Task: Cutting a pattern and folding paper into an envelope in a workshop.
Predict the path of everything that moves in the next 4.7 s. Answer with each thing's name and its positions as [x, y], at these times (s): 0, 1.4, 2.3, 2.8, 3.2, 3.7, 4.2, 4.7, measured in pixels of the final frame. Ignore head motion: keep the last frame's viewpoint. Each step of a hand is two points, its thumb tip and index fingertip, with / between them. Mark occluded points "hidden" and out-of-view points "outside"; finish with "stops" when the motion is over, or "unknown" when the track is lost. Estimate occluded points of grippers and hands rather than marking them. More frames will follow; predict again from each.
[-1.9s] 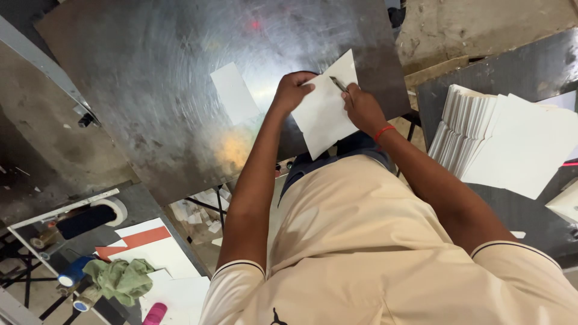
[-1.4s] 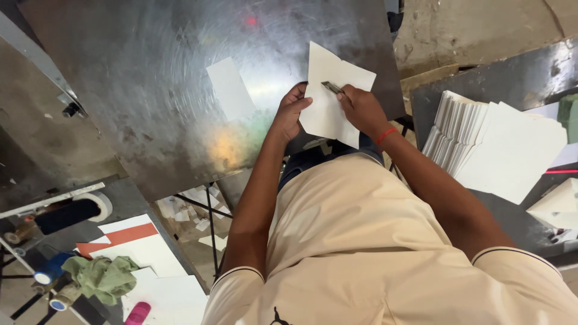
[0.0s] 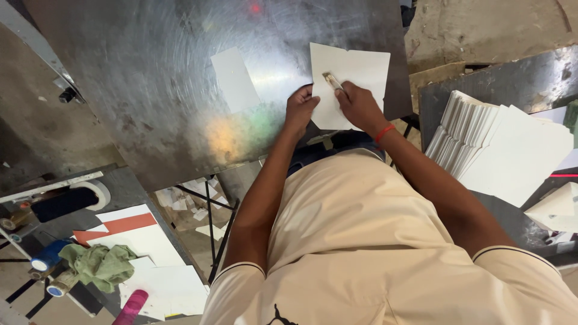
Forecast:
white paper envelope blank: [349, 79] [343, 74] [352, 72] [352, 72] [352, 72] [352, 72] [348, 65] [348, 64]
green-handled utility knife: [336, 85] [333, 96] [337, 94] [337, 93] [341, 99] [340, 104] [345, 97] [351, 97]
left hand: [320, 98]/[323, 90] [318, 97]/[318, 88] [328, 109]/[313, 73] [329, 110]/[313, 73] [328, 110]/[313, 73] [322, 102]/[310, 72] [309, 90]/[297, 70] [311, 100]/[306, 88]
right hand: [336, 93]/[341, 103] [340, 105]/[337, 91] [338, 104]/[347, 105] [337, 103]/[347, 104] [340, 109]/[349, 110] [342, 113]/[350, 113] [352, 102]/[359, 101] [353, 104]/[361, 109]

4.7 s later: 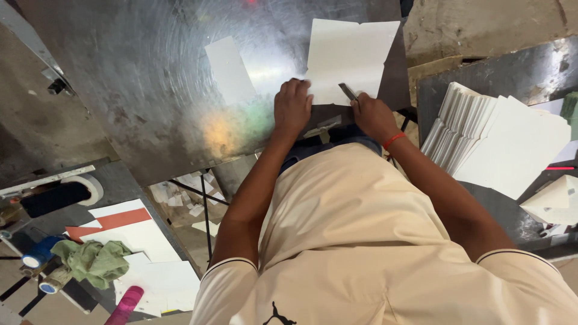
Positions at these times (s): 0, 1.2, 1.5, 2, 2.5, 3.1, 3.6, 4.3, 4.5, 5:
white paper envelope blank: [349, 61] [348, 61] [348, 61] [348, 61] [348, 61] [348, 61] [341, 51] stops
green-handled utility knife: [350, 95] [347, 103] [345, 103] [345, 103] [343, 105] [351, 105] [353, 93] [349, 93] stops
left hand: [311, 98]/[305, 85] [319, 99]/[323, 73] [318, 101]/[323, 75] [318, 101]/[321, 76] [317, 102]/[321, 78] [315, 102]/[320, 78] [326, 97]/[321, 72] [328, 92]/[324, 70] stops
right hand: [352, 102]/[361, 108] [353, 109]/[354, 102] [352, 109]/[354, 104] [352, 109]/[353, 103] [354, 109]/[352, 103] [362, 111]/[360, 105] [355, 101]/[361, 103] [349, 102]/[358, 107] stops

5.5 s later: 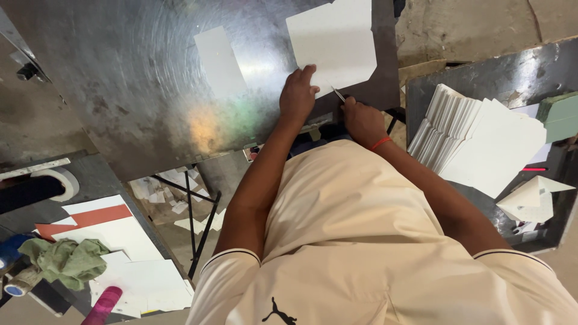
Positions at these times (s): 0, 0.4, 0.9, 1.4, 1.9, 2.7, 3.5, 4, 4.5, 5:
white paper envelope blank: [333, 44] [333, 44] [333, 44] [333, 44] [333, 44] [333, 44] [333, 44] [333, 44] [333, 44] [337, 79]
green-handled utility knife: [341, 97] [345, 95] [345, 98] [352, 82] [351, 90] [349, 92] [356, 86] [354, 83] [381, 71] [387, 84]
left hand: [317, 89]/[313, 66] [317, 89]/[315, 66] [319, 89]/[330, 70] [319, 89]/[328, 72] [323, 87]/[330, 66] [319, 90]/[336, 57] [321, 115]/[327, 88] [320, 105]/[321, 89] [323, 106]/[324, 71] [317, 136]/[322, 98]
right hand: [343, 107]/[351, 109] [348, 108]/[355, 103] [349, 109]/[354, 104] [353, 98]/[357, 84] [353, 98]/[359, 104] [353, 99]/[353, 96] [358, 96]/[361, 77] [356, 96]/[362, 75] [369, 70]/[372, 79] [376, 88]/[379, 96]

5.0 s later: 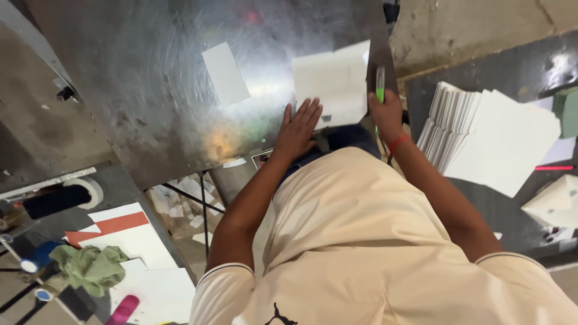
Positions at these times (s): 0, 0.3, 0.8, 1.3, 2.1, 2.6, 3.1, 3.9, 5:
white paper envelope blank: [331, 87] [329, 98] [392, 129] [344, 202] [233, 211] [307, 98] [307, 43] stops
green-handled utility knife: [380, 90] [395, 109] [416, 133] [472, 200] [336, 226] [416, 91] [349, 79] [302, 68] [304, 70]
left hand: [315, 141]/[319, 105] [303, 136]/[313, 126] [310, 182]/[304, 166] [259, 273]/[247, 254] [154, 274]/[147, 261] [237, 120]/[235, 126] [275, 90]/[276, 84] [303, 84]/[277, 50] [302, 85]/[277, 51]
right hand: [371, 94]/[373, 102] [383, 115]/[387, 122] [408, 138]/[400, 114] [437, 207]/[422, 175] [299, 217]/[308, 211] [378, 95]/[375, 81] [356, 83]/[359, 89] [307, 77]/[314, 72] [309, 80]/[317, 77]

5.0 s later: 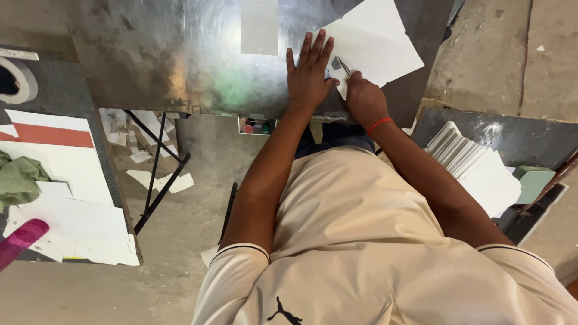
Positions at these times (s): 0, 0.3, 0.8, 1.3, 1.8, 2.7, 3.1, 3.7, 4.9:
white paper envelope blank: [368, 45] [368, 45] [368, 45] [361, 54] stops
green-handled utility knife: [347, 70] [347, 70] [350, 79] [351, 74] [344, 65] [352, 59] [345, 53] [346, 56] [351, 86]
left hand: [337, 83]/[331, 38] [337, 81]/[331, 36] [336, 82]/[330, 35] [318, 72]/[335, 28] [326, 77]/[334, 28] [326, 80]/[332, 22] [326, 82]/[329, 22] [324, 85]/[329, 27] [337, 73]/[344, 60]
right hand: [347, 83]/[355, 83] [350, 85]/[356, 85] [351, 90]/[358, 93] [357, 82]/[360, 79] [348, 70]/[356, 68] [353, 66]/[361, 62] [349, 58]/[357, 52] [357, 60]/[366, 56] [361, 107]/[360, 88]

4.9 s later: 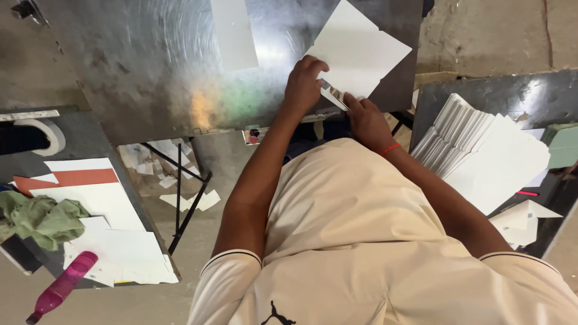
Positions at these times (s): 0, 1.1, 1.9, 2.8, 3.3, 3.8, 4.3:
green-handled utility knife: [337, 94] [338, 95] [349, 92] [341, 96] [351, 73] [351, 59] [373, 84]
left hand: [322, 83]/[325, 70] [321, 83]/[327, 77] [322, 79]/[328, 72] [327, 84]/[328, 77] [328, 82]/[330, 73] [317, 84]/[323, 79] [260, 152]/[261, 150]
right hand: [349, 112]/[346, 94] [347, 113]/[347, 97] [353, 104]/[355, 90] [345, 111]/[348, 97] [349, 85]/[356, 81] [333, 78]/[354, 72] [367, 93]/[367, 97]

